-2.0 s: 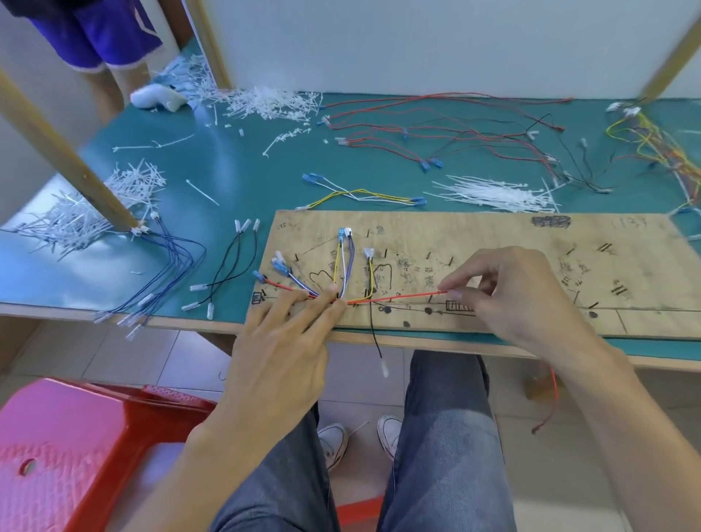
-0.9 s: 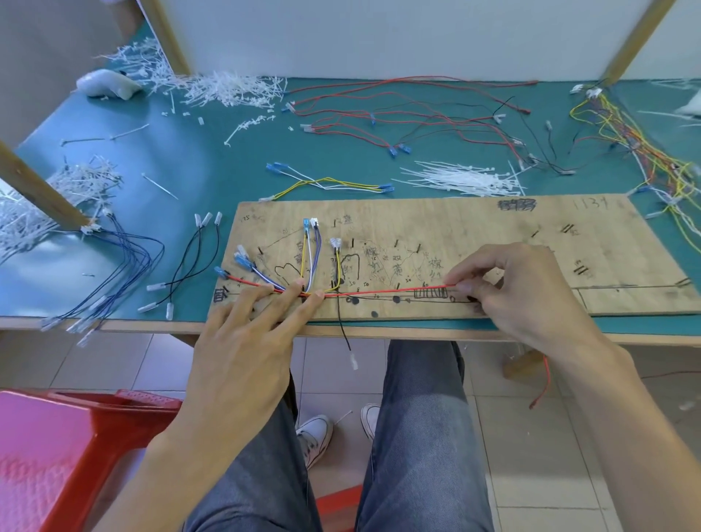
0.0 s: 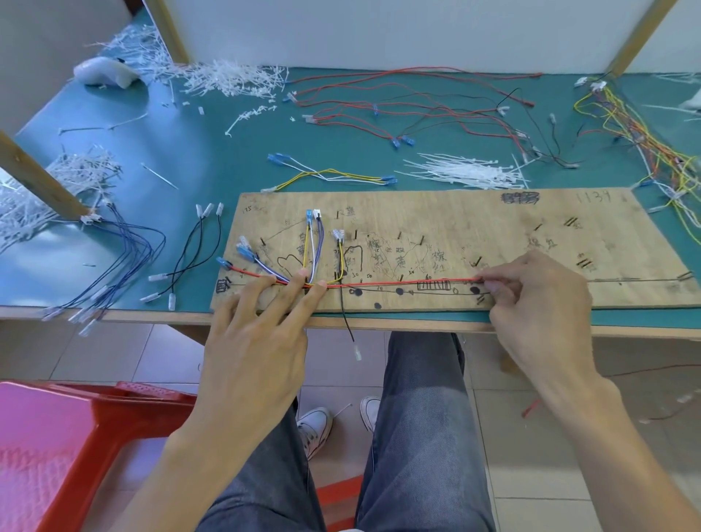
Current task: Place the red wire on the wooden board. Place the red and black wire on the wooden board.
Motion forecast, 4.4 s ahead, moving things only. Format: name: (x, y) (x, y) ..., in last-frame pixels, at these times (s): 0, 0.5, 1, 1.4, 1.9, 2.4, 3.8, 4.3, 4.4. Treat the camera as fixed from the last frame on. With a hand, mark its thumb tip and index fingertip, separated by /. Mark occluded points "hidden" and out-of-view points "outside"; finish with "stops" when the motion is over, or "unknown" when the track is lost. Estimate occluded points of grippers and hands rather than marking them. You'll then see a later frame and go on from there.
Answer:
long red wire with blue connector: (444, 280) (444, 279) (444, 280) (445, 279) (459, 274) stops
red and black branched wire: (438, 114) (438, 114) (438, 114) (438, 114) (438, 114) (438, 114) (433, 86) (434, 73) (436, 68)
left hand: (292, 327)/(308, 282) (323, 341)/(339, 280) (371, 337)/(388, 281) (375, 350)/(389, 288) (336, 257)/(347, 251) (354, 156)/(358, 158) (401, 13)/(388, 43) (421, 6)/(460, 2) (422, 12)/(452, 17)
right hand: (496, 282)/(479, 273) (499, 310)/(467, 273) (503, 306)/(471, 274) (495, 307)/(467, 262) (386, 251)/(375, 239) (395, 236)/(386, 227) (406, 225)/(403, 214) (466, 140)/(489, 113) (479, 134)/(493, 111)

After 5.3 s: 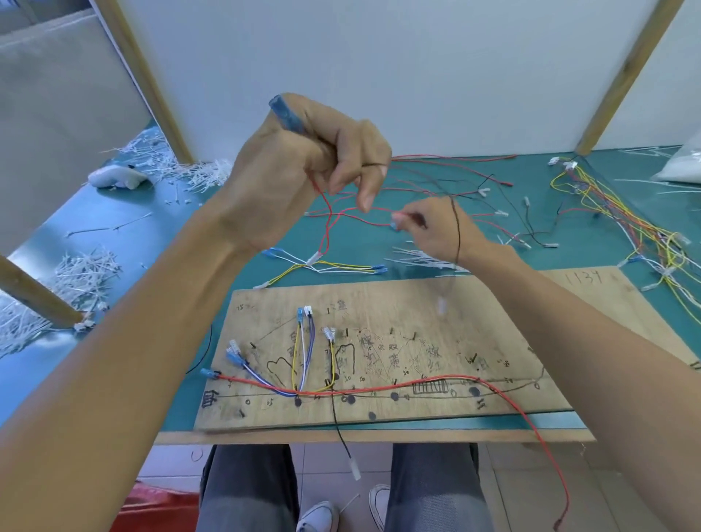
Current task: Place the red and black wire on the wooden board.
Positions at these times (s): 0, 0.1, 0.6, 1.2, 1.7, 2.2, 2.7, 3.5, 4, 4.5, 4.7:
red and black branched wire: (372, 219) (400, 191) (411, 203) (407, 325) (387, 399) (380, 407) (383, 425) (393, 438) (395, 444) (399, 434) (382, 412)
left hand: (349, 208)/(356, 202) (314, 239)/(324, 234) (224, 320)/(227, 317) (245, 227)/(244, 306) (187, 350)/(218, 348) (213, 417)/(225, 416) (234, 406)/(241, 400) (283, 449)/(294, 389) (283, 460)/(300, 384) (295, 463)/(310, 393) (303, 459)/(313, 393)
right hand: (395, 215)/(403, 232) (425, 181)/(424, 212) (470, 122)/(472, 155) (358, 254)/(345, 303) (318, 275)/(317, 291) (301, 343)/(307, 354) (332, 350)/(334, 357) (365, 372)/(364, 369) (368, 357)/(377, 337) (335, 346)/(337, 346) (324, 337)/(327, 338)

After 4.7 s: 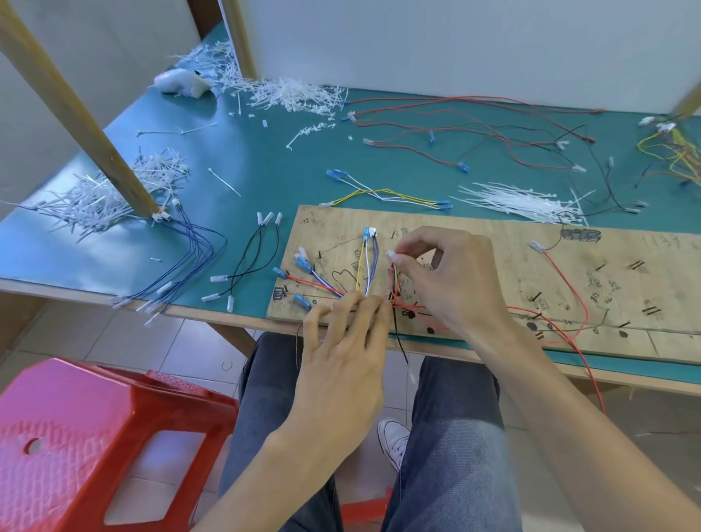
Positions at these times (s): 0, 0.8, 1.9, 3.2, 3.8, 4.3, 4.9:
red and black branched wire: (444, 327) (440, 336) (452, 356) (508, 295) (517, 303) (514, 295) (515, 298)
left hand: (359, 359)/(374, 304) (366, 359)/(388, 303) (375, 344)/(389, 312) (366, 350)/(392, 296) stops
right hand: (394, 253)/(398, 254) (387, 262)/(391, 259) (385, 279)/(392, 259) (573, 282)/(615, 286) (641, 296)/(654, 332) (600, 311)/(592, 318) (670, 320)/(663, 335)

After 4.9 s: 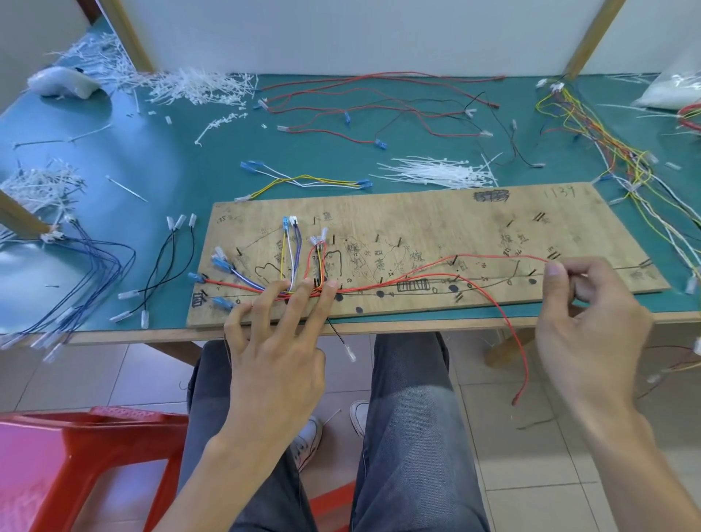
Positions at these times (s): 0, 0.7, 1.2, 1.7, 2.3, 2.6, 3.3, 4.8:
long red wire with blue connector: (436, 274) (436, 274) (430, 279) (423, 282) (408, 283) (415, 282) stops
red and black branched wire: (429, 264) (426, 277) (417, 281) (404, 285) (398, 285) stops
right hand: (559, 262)/(555, 276) (514, 320)/(525, 309) (460, 275)/(452, 276) (438, 283)/(440, 278) (414, 283)/(419, 282) (426, 282)/(425, 283) (454, 274)/(450, 269) (481, 324)/(456, 271)

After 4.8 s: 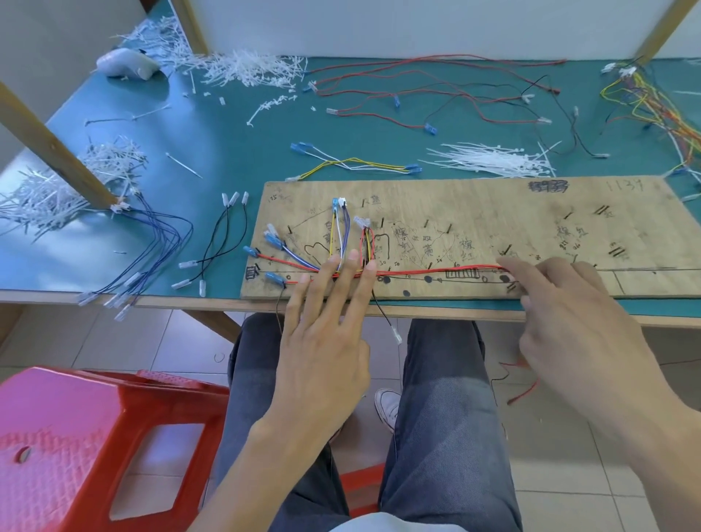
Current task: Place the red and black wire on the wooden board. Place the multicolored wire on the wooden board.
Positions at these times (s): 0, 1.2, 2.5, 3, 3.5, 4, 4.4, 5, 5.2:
long red wire with blue connector: (471, 268) (474, 267) (472, 267) (470, 266) (473, 268) (492, 267) stops
red and black branched wire: (449, 270) (451, 270) (451, 269) (450, 269) (450, 271) (469, 269) stops
multicolored wire harness: (674, 134) (674, 134) (674, 134) (674, 134) (674, 134) (674, 134) (674, 134) (697, 50) (688, 56)
left hand: (348, 333)/(365, 262) (283, 315)/(286, 281) (290, 345)/(287, 282) (318, 333)/(338, 261) (318, 340)/(337, 267) (378, 275)/(397, 236) (479, 205)/(458, 214) (468, 215)/(461, 212) (472, 219)/(461, 220)
right hand: (534, 316)/(510, 260) (535, 326)/(508, 271) (527, 328)/(511, 271) (528, 315)/(503, 260) (528, 326)/(508, 268) (558, 242)/(545, 214) (587, 173)/(575, 172) (624, 96)/(638, 106) (612, 111)/(635, 113)

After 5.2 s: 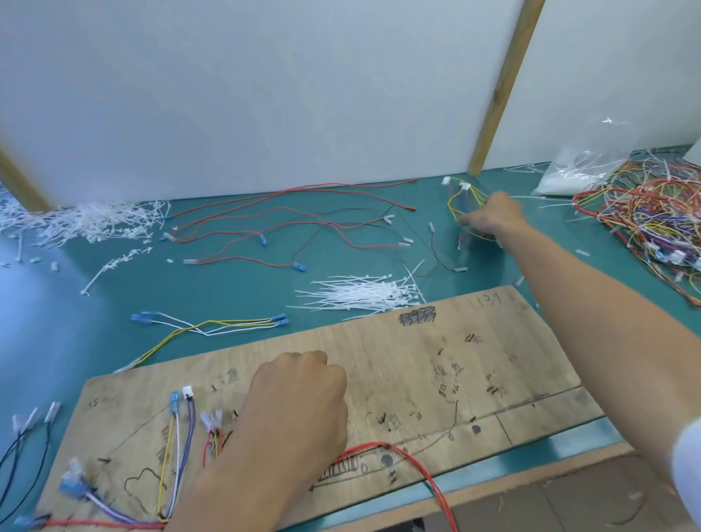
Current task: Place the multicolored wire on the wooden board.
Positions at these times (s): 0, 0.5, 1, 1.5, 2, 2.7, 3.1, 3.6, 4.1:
multicolored wire harness: (482, 211) (520, 234) (557, 271) (661, 392) outside hidden hidden hidden hidden
left hand: (337, 388)/(319, 402) (346, 386)/(327, 402) (356, 348)/(326, 377) (433, 254)/(459, 253) (441, 277)/(484, 304) (216, 271)/(246, 280) (163, 256)/(198, 262) (27, 415)/(82, 454) unknown
right hand: (458, 223)/(477, 223) (509, 151)/(506, 161) (535, 119)/(527, 133) (458, 323)/(501, 233) (482, 327)/(505, 314) (540, 432)/(556, 454) outside outside outside

